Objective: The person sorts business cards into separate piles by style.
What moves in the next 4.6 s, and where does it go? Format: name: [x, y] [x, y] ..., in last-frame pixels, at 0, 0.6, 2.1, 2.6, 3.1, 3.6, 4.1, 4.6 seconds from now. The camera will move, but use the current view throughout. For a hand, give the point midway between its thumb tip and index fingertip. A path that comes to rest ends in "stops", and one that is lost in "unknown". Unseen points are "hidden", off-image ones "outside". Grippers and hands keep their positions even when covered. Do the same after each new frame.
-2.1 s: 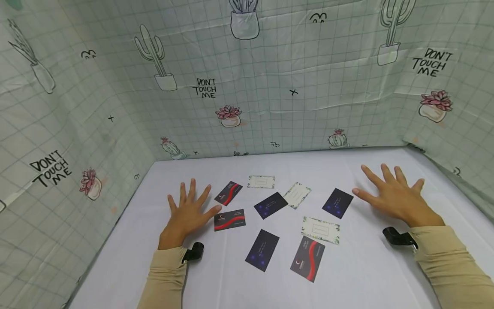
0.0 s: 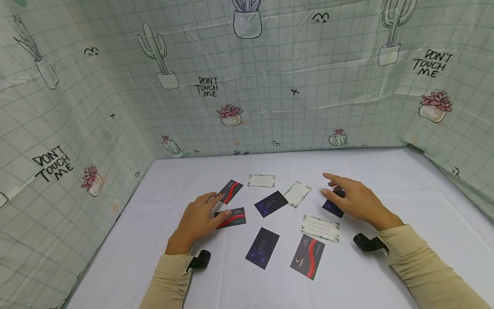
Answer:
gray business card with red wave: [231, 217] [231, 217] [231, 217] [230, 217] [230, 217] [230, 217] [232, 214] [238, 210]
left hand: [229, 203] [225, 205] [223, 216] [223, 218] [223, 218] [223, 217] [224, 214] [230, 209]
right hand: [324, 182] [306, 188] [257, 203] [247, 211] [245, 213] [245, 214] [246, 211] [252, 208]

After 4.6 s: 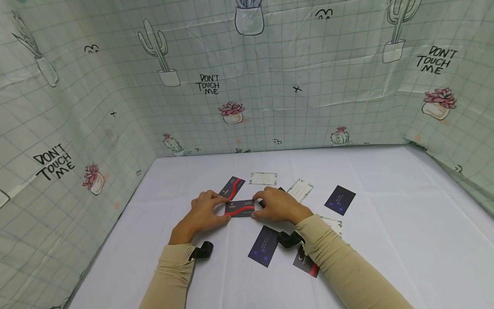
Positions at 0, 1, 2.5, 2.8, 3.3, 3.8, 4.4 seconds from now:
left hand: [232, 207] [228, 197] [225, 193] stops
right hand: [254, 207] [256, 204] [247, 180] [245, 181] stops

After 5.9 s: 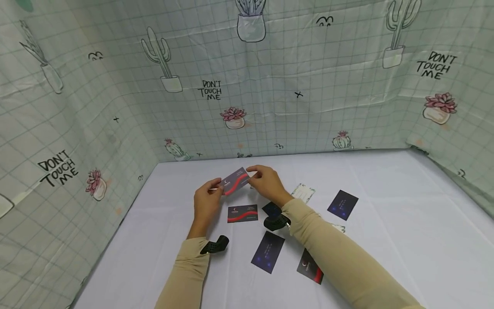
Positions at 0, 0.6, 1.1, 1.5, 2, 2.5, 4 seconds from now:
gray business card with red wave: [235, 181] [240, 184] [243, 192] [242, 200] [242, 208] stops
left hand: [224, 183] [228, 183] [233, 191] [232, 200] [232, 208] [233, 212] [234, 206]
right hand: [249, 175] [255, 180] [258, 187] [258, 196] [257, 205] stops

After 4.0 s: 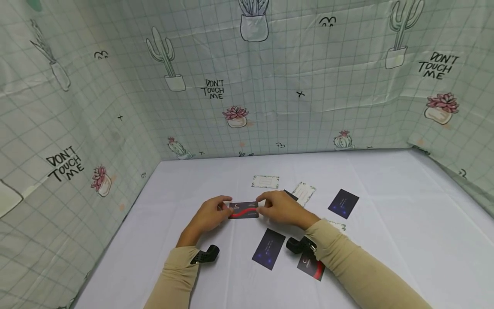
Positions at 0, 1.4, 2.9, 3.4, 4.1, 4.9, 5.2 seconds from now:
gray business card with red wave: [311, 264] [311, 264] [314, 255] [311, 253] [304, 245] [296, 226] [297, 222]
left hand: [236, 203] [299, 249] [304, 257] [299, 254] [291, 240] [282, 218] [284, 217]
right hand: [259, 205] [312, 231] [312, 240] [311, 238] [309, 234] [305, 217] [306, 213]

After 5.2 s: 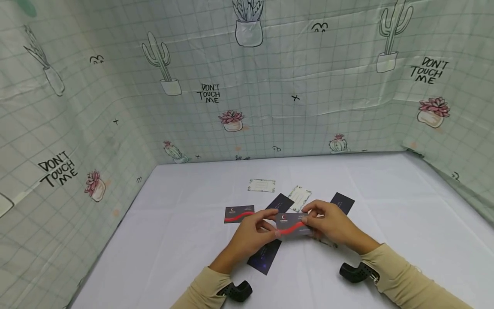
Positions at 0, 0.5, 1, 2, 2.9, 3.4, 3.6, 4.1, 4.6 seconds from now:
gray business card with red wave: [293, 225] [290, 221] [287, 218] [267, 206] [247, 199] [243, 199] [241, 201] [241, 204] [239, 209]
left hand: [280, 220] [278, 218] [273, 217] [253, 206] [235, 199] [230, 200] [230, 202] [230, 204] [229, 209]
right hand: [302, 216] [304, 214] [301, 216] [282, 203] [262, 196] [258, 196] [256, 197] [256, 200] [255, 206]

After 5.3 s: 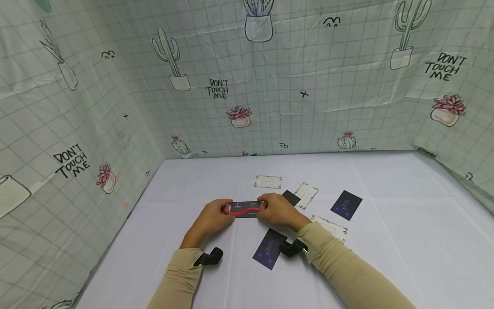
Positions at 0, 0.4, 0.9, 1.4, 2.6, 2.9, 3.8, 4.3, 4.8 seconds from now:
dark purple business card: [291, 198] [291, 198] [291, 198] [291, 198] [296, 206] [293, 204] [291, 204] [283, 202] [281, 205]
left hand: [236, 208] [235, 208] [234, 207] [242, 203] [282, 205] [282, 209] [285, 209] [279, 205] [273, 207]
right hand: [260, 207] [260, 206] [260, 207] [268, 197] [303, 191] [301, 194] [302, 191] [298, 192] [293, 197]

